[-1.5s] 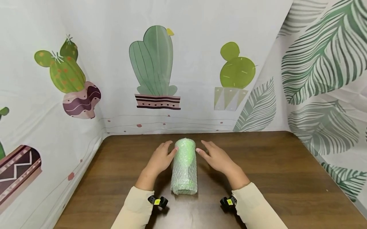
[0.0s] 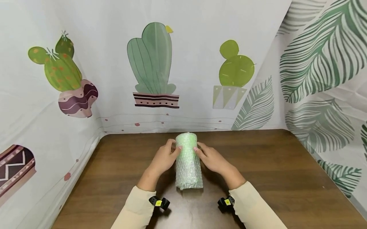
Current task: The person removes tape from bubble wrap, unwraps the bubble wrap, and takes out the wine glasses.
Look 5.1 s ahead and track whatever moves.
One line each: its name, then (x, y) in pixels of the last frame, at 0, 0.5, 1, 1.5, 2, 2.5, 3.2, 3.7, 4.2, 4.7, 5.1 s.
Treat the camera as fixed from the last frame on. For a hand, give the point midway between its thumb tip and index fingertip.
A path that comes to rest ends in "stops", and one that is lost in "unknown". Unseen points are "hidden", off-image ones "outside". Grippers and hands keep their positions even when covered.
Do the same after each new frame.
left hand: (181, 145) (181, 141) (182, 139) (184, 139) (180, 134) (181, 135) stops
right hand: (197, 145) (195, 143) (196, 141) (199, 139) (197, 139) (196, 138) (196, 137) (195, 140) (196, 141) (196, 141) (201, 135)

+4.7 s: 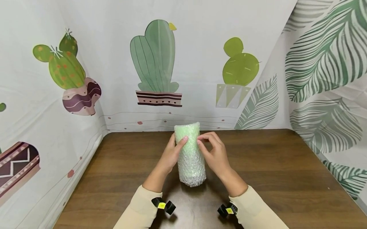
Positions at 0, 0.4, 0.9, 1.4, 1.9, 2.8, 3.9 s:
right hand: (199, 140) (204, 134) (207, 132) (206, 132) (202, 138) (201, 139) (208, 136)

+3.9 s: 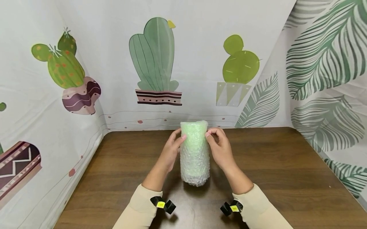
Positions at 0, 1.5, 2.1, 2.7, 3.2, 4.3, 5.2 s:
green cup wrapped in taped bubble wrap: (194, 153) (188, 156) (188, 156) (188, 155) stops

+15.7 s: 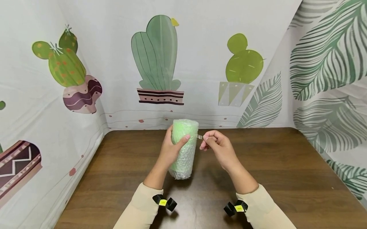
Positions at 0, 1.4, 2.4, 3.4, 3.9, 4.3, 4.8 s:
green cup wrapped in taped bubble wrap: (183, 149) (186, 153) (187, 153) (187, 153) (188, 154) stops
left hand: (183, 129) (187, 131) (188, 133) (189, 133) (190, 133) (190, 134) (186, 131)

